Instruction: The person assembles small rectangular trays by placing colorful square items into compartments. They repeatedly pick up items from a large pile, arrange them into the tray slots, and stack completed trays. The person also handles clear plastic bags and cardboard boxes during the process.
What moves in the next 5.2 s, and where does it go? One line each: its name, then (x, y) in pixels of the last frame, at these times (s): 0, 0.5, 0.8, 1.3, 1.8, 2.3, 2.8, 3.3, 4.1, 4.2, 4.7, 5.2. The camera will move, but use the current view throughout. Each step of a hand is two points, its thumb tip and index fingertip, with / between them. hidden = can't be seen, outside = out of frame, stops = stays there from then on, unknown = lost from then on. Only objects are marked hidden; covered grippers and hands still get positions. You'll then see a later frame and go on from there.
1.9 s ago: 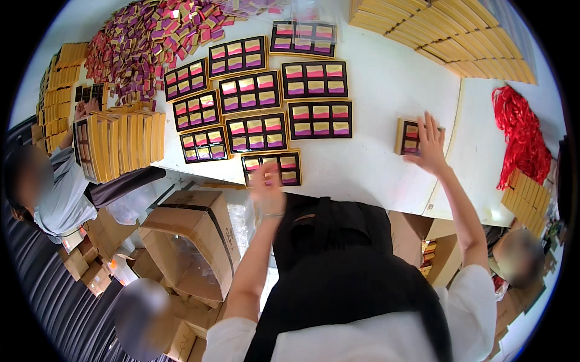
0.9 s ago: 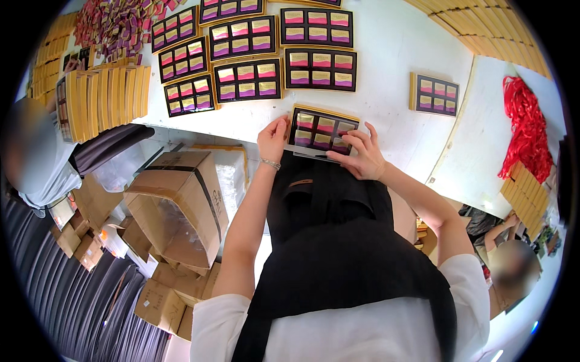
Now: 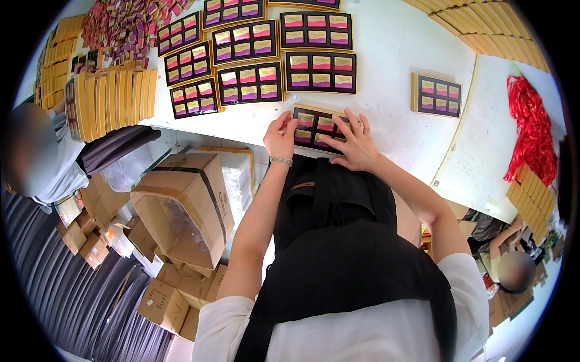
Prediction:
filled six-slot tray: (322, 129) (382, 137) (412, 134) (412, 134) (412, 134) (412, 134) (412, 134) (412, 134) hidden hidden hidden hidden
filled six-slot tray: (321, 72) (321, 72) (323, 71) (323, 73) (336, 92) (334, 97) (334, 99) (405, 95) (427, 124) (444, 95) (463, 70) (463, 70)
filled six-slot tray: (315, 31) (315, 31) (315, 31) (315, 31) (315, 31) (315, 31) (315, 31) (315, 31) (315, 31) (315, 31) (325, 30) (354, 79)
clear plastic lid: (322, 129) (382, 137) (412, 134) (412, 134) (412, 134) (412, 134) (412, 134) (412, 134) hidden hidden hidden hidden
clear plastic lid: hidden hidden hidden outside (337, 133) (347, 103) (334, 99) (405, 94) (427, 124) (445, 95) (463, 70) (463, 70)
left hand: (294, 120)/(289, 114) (329, 113)/(320, 100) (316, 88)/(304, 63) (305, 106)/(300, 59) (288, 114)/(283, 92) (299, 98)/(292, 86) (305, 97)/(297, 88) (391, 90)/(377, 73) (418, 112)/(403, 86) (433, 85)/(417, 62) (309, 19)/(304, 15) (318, 45)/(306, 28)
right hand: (334, 162)/(321, 139) (386, 159)/(384, 128) outside (365, 5)/outside (381, 140)/(373, 120) (362, 128)/(354, 83) (350, 122)/(335, 78) (415, 122)/(429, 77) (442, 131)/(435, 131) (460, 105)/(452, 109) outside outside

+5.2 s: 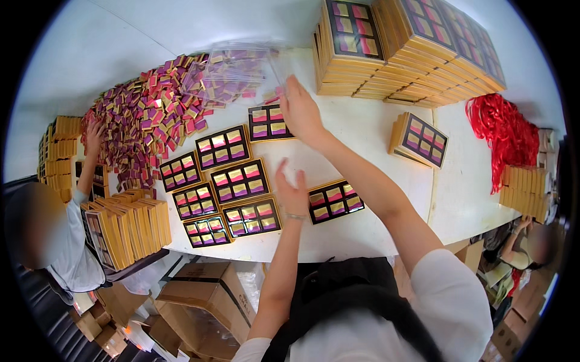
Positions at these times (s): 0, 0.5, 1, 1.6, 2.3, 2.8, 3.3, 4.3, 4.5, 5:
filled six-slot tray: (335, 201) (335, 201) (331, 200) (334, 198) (410, 150) (374, 109) outside outside hidden hidden
clear plastic lid: (279, 74) (341, 217) (331, 198) (332, 197) (407, 148) (367, 106) outside outside hidden hidden
clear plastic lid: hidden hidden hidden hidden hidden hidden hidden hidden (237, 71) (297, 107)
left hand: (300, 174)/(287, 161) (324, 219)/(319, 204) (306, 203)/(301, 195) (319, 201)/(307, 189) (397, 143)/(367, 141) (376, 121)/(357, 92) outside (242, 86)/(229, 94) (245, 97)/(233, 93) (273, 146)/(263, 108)
right hand: (289, 99)/(295, 81) (358, 240)/(346, 201) (346, 215)/(330, 183) (346, 216)/(336, 182) (433, 144)/(421, 147) (429, 131)/(407, 90) (508, 76)/(508, 79) (330, 100)/(337, 82) (244, 82)/(250, 40) (305, 146)/(321, 90)

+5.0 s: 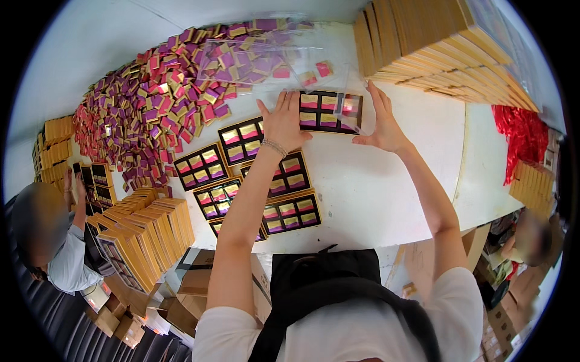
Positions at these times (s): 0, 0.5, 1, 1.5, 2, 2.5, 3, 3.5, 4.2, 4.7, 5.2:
filled six-slot tray: (328, 112) (362, 138) (371, 142) (422, 174) stops
filled six-slot tray: (242, 140) (242, 140) (242, 140) (253, 136) (334, 134) (353, 137) (346, 133) (390, 126) (393, 162) stops
filled six-slot tray: (284, 175) (284, 175) (284, 175) (284, 175) (284, 175) (284, 175) (284, 175) (284, 175) (277, 175) (302, 164) (305, 166)
clear plastic lid: (349, 100) (360, 137) (367, 140) (424, 155) (424, 155) (424, 155) (424, 155) hidden hidden hidden hidden
clear plastic lid: hidden (309, 64) (309, 64) (296, 66) (379, 138) (349, 140) (342, 128) (390, 121) (399, 124) (399, 124) hidden
clear plastic lid: hidden hidden hidden hidden hidden hidden hidden (281, 74) (313, 135) (312, 157) (307, 156)
left hand: (307, 134)/(296, 92) (328, 128)/(316, 109) (336, 135)/(331, 120) (233, 134)/(216, 125) (315, 128)/(293, 102) (322, 128)/(325, 121) (313, 123)/(307, 112) (246, 94)/(238, 98) (233, 169)/(234, 164) (262, 149)/(262, 143) (277, 153)/(268, 143)
right hand: (350, 139)/(370, 79) (364, 170)/(373, 124) (364, 165)/(369, 121) (312, 93)/(326, 47) (394, 180)/(366, 144) (363, 168)/(367, 120) (351, 152)/(343, 110) (380, 147)/(381, 98) (301, 192)/(319, 138) (333, 189)/(325, 146) (325, 183)/(306, 146)

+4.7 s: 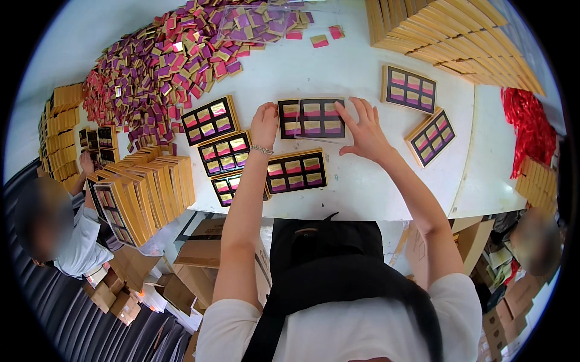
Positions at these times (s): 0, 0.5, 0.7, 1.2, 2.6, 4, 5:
filled six-slot tray: (312, 119) (316, 119) (329, 107) (421, 107) stops
filled six-slot tray: (295, 171) (295, 171) (295, 171) (293, 171) (318, 154) (371, 113) (371, 113)
filled six-slot tray: (208, 120) (208, 120) (208, 120) (208, 120) (208, 120) (208, 120) (277, 97)
clear plastic lid: (322, 120) (316, 120) (330, 107) (386, 115) (386, 115) hidden hidden
clear plastic lid: hidden hidden hidden (296, 12) (334, 162) (369, 114) (369, 114)
clear plastic lid: hidden hidden hidden hidden hidden (263, 48) (275, 95)
left hand: (272, 107)/(272, 103) (287, 113)/(278, 104) (302, 105)/(294, 95) (304, 188)/(310, 152) (274, 149)/(275, 143) (255, 118)/(240, 108) (243, 92)/(248, 91)
right hand: (341, 152)/(336, 104) (333, 146)/(317, 105) (341, 133)/(334, 93) (321, 26)/(308, 7) (340, 189)/(355, 141) (284, 65)/(275, 21) (303, 119)/(284, 80)

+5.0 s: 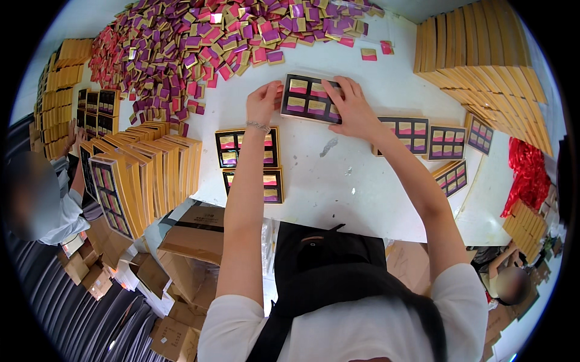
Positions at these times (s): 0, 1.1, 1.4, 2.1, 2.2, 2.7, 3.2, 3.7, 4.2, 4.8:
filled six-slot tray: (313, 98) (347, 96) stops
filled six-slot tray: (246, 148) (258, 145) (255, 135) (278, 133) (281, 131) (282, 109) (301, 87) (318, 78) (274, 126) (274, 126)
clear plastic lid: (313, 96) (335, 97) (335, 97) (335, 97) (335, 97) hidden hidden hidden hidden hidden
clear plastic lid: hidden (276, 97) (265, 133) (284, 132) (286, 131) (286, 104) (301, 86) (317, 78) (274, 126) (274, 126)
clear plastic lid: hidden hidden hidden hidden hidden hidden hidden (235, 234) (214, 268) (257, 182)
left hand: (276, 84)/(280, 83) (221, 144)/(218, 139) (234, 138)/(237, 120) (250, 126)/(247, 116) (252, 126)/(247, 115) (238, 175)/(227, 167) (245, 238)/(243, 238) (241, 241)/(241, 238) (196, 266)/(189, 257) (224, 176)/(224, 166)
right hand: (333, 126)/(326, 82) (305, 95)/(290, 80) (266, 151)/(249, 114) (294, 156)/(274, 117) (293, 155)/(276, 116) (293, 130)/(281, 98) (318, 110)/(302, 72) (335, 103)/(317, 61) (254, 284)/(221, 257) (280, 200)/(256, 174)

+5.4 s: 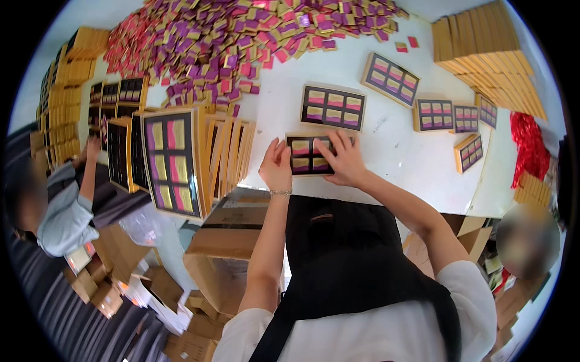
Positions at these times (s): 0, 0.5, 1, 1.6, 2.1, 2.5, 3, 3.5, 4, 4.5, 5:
filled six-slot tray: (469, 152) (469, 152) (469, 152) (469, 152) (469, 152) (469, 152) (469, 152) (468, 151) (457, 151) (489, 131) (463, 138)
filled six-slot tray: (319, 154) (355, 100) (389, 76) (432, 101) (451, 142) (446, 93) (444, 53) (457, 41) stops
clear plastic lid: (319, 154) (367, 96) (407, 77) (449, 105) (461, 142) (453, 92) (447, 53) (457, 41) stops
left hand: (286, 148)/(277, 138) (329, 90)/(322, 78) (356, 63)/(355, 60) (416, 83)/(410, 77) (423, 82)/(410, 65) (396, 30)/(390, 15) (397, 55)/(382, 48) (401, 23)/(393, 27) (459, 126)/(455, 112) (482, 111)/(481, 97) (465, 143)/(459, 126)
right hand: (328, 173)/(316, 139) (377, 103)/(384, 97) (400, 77)/(397, 72) (414, 98)/(412, 95) (443, 141)/(435, 133) (436, 93)/(425, 87) (446, 73)/(424, 71) (478, 134)/(480, 136) (463, 156)/(463, 156) (490, 139)/(488, 137) (467, 143)/(465, 133)

